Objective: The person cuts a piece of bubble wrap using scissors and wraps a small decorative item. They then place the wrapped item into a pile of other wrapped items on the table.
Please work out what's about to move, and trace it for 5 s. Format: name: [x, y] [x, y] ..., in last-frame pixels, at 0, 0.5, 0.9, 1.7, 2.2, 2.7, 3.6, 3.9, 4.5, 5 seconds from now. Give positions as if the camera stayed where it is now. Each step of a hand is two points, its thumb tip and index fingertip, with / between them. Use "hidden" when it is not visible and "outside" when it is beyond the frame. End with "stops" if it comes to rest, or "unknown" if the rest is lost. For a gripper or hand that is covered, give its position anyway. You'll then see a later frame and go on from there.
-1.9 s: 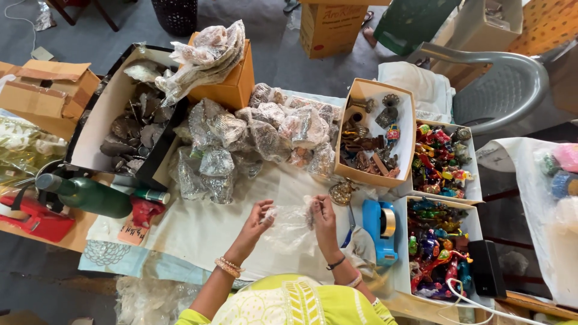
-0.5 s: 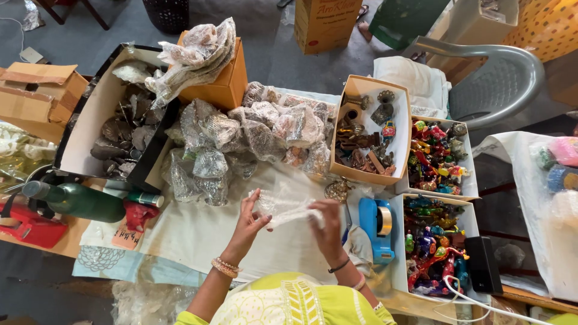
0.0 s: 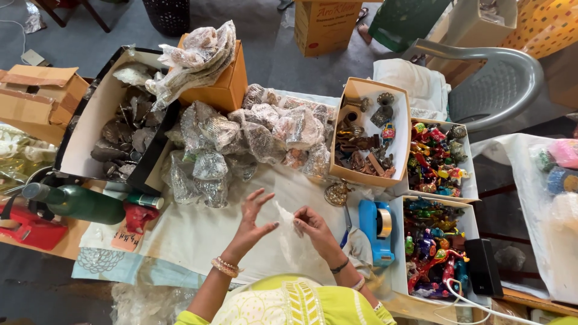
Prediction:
clear bubble wrap sheet: [289, 230] [290, 231] [289, 234] [285, 227] [284, 226] [291, 201] [309, 198] [295, 203] [293, 230] [286, 232]
left hand: [278, 223]/[273, 196] [280, 220]/[276, 218] [284, 230]/[281, 214] [273, 216]/[276, 217] [262, 209]/[261, 213] [272, 222]/[259, 192] [274, 216]/[275, 207] [265, 218]/[259, 193] [290, 231]/[291, 215] [281, 218]/[278, 219]
right hand: [296, 221]/[296, 220] [299, 216]/[302, 213] [300, 220]/[301, 216] [302, 214]/[297, 210] [318, 205]/[308, 205] [307, 206]/[306, 200] [310, 215]/[316, 199] [320, 227]/[324, 218] [294, 224]/[298, 216] [291, 227]/[295, 225]

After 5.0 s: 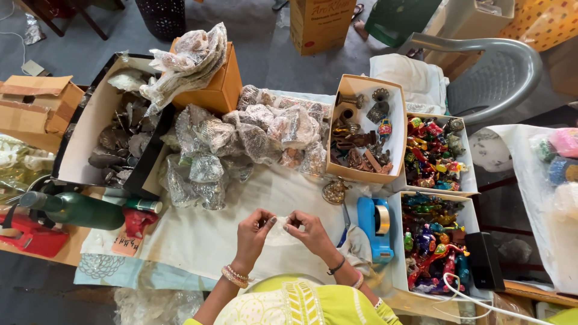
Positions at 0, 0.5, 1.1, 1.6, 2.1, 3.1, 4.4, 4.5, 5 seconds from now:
clear bubble wrap sheet: [281, 232] [284, 232] [285, 232] [285, 236] [281, 232] [288, 240] [293, 243] [294, 243] [293, 229]
left hand: [276, 218]/[273, 219] [280, 219]/[276, 218] [263, 214]/[272, 218] [281, 224]/[283, 225] [274, 219]/[272, 219] [278, 219]/[279, 220] [282, 225]/[283, 225] [280, 224]/[280, 223] [285, 228]/[285, 218]

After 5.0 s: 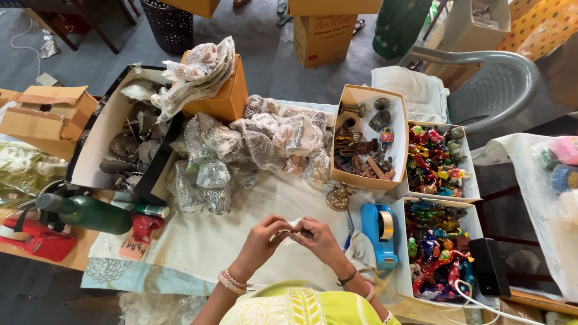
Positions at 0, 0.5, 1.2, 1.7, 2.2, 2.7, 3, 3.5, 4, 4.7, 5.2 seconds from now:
clear bubble wrap sheet: [294, 233] [298, 260] [294, 239] [293, 237] [286, 232] [287, 229] [287, 230] [284, 239] [294, 247] [299, 248] [308, 236]
blue-handled scissors: [350, 234] [350, 234] [350, 234] [350, 234] [350, 234] [350, 234] [350, 234] [350, 234] [350, 234] [353, 244] [353, 255]
small white cloth rag: [362, 254] [362, 254] [362, 254] [362, 254] [362, 254] [362, 254] [362, 254] [362, 254] [353, 268] stops
left hand: [286, 232]/[287, 221] [286, 242]/[287, 240] [276, 226]/[270, 208] [276, 223]/[278, 221] [257, 215]/[254, 220] [256, 214]/[251, 220] [257, 216]/[251, 221] [259, 213]/[257, 213] [281, 222]/[281, 219] [282, 226]/[284, 223] [291, 225]/[294, 223]
right hand: [292, 235]/[295, 234] [302, 231]/[299, 233] [297, 229]/[298, 227] [308, 221]/[305, 226] [318, 223]/[320, 224] [324, 217]/[322, 216] [326, 218]/[323, 215] [318, 239]/[316, 235] [338, 261]/[337, 253] [344, 260]/[349, 248] [336, 277]/[350, 257]

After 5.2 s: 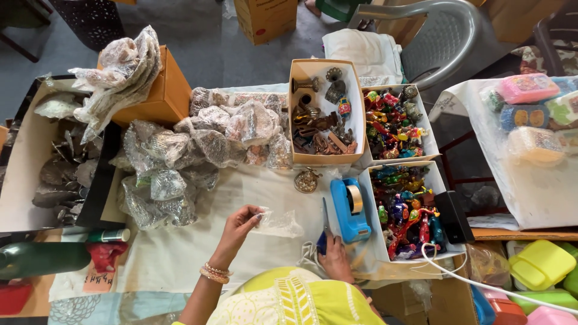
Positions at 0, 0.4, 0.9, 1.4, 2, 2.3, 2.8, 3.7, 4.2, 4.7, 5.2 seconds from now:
clear bubble wrap sheet: [278, 224] [273, 237] [267, 235] [268, 237] [268, 239] [270, 242] [262, 234] [273, 236] [275, 214] [273, 204] [261, 204]
blue-handled scissors: [324, 233] [323, 228] [294, 241] [292, 238] [295, 238] [295, 239] [320, 222] stops
left hand: [259, 216]/[262, 214] [255, 217]/[258, 214] [259, 216]/[256, 207] [261, 218]/[256, 201] [263, 222]/[258, 202] [266, 228]/[265, 205] [260, 217]/[257, 205] [261, 212]/[264, 207] [272, 219]/[264, 196] [243, 209]/[249, 199] [239, 221]/[238, 186]
right hand: [317, 254]/[327, 232] [320, 241]/[325, 226] [300, 266]/[299, 236] [298, 265]/[293, 231] [298, 259]/[299, 233] [295, 262]/[296, 234] [316, 238]/[320, 219] [285, 242]/[285, 213] [286, 217]/[285, 214] [302, 195]/[301, 195] [300, 185]/[291, 182]

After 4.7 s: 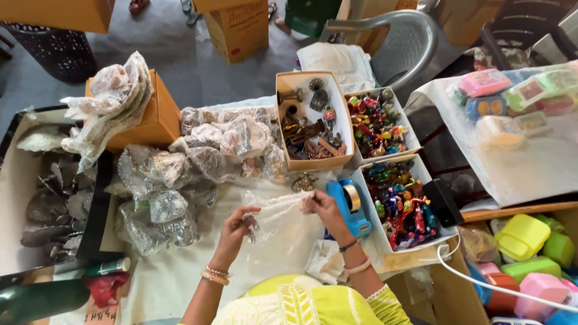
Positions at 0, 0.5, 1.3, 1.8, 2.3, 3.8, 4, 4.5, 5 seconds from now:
clear bubble wrap sheet: [280, 213] [270, 214] [252, 217] [262, 236] [249, 242] [243, 245] [246, 245] [238, 246] [218, 239]
blue-handled scissors: [328, 235] [328, 235] [328, 235] [328, 235] [325, 229] [286, 247] [278, 252] stops
left hand: [252, 222]/[257, 211] [251, 233]/[246, 199] [232, 235]/[222, 203] [262, 241]/[266, 215] [257, 228]/[253, 227] [252, 222]/[253, 222] [249, 221]/[251, 222] [250, 224]/[252, 222] [254, 227]/[255, 226]
right hand: [306, 200]/[305, 201] [304, 191]/[294, 190] [291, 222]/[289, 212] [262, 233]/[262, 228] [330, 253]/[330, 242] [289, 270]/[290, 245] [281, 280]/[283, 248] [276, 278]/[279, 245] [279, 271]/[285, 246]

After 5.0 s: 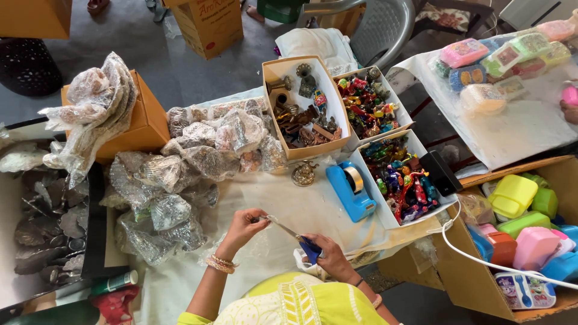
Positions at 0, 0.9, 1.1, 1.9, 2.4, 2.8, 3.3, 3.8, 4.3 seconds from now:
clear bubble wrap sheet: [233, 238] [234, 240] [249, 232] [277, 218] [270, 211] [271, 206] [250, 196] [263, 209] [271, 209]
blue-handled scissors: [301, 240] [299, 237] [307, 228] [343, 214] stops
left hand: [268, 221]/[268, 220] [270, 222]/[271, 219] [274, 217]/[276, 215] [266, 201]/[266, 191] [246, 194]/[243, 185] [247, 216]/[244, 201] [233, 207]/[234, 179] [269, 240]/[287, 226] [269, 238]/[265, 215]
right hand: [301, 261]/[303, 236] [300, 260]/[300, 235] [306, 250]/[308, 228] [345, 232]/[349, 215] [289, 206]/[286, 206] [296, 194]/[294, 190] [268, 237]/[256, 232] [321, 198]/[319, 190] [286, 229]/[282, 211]

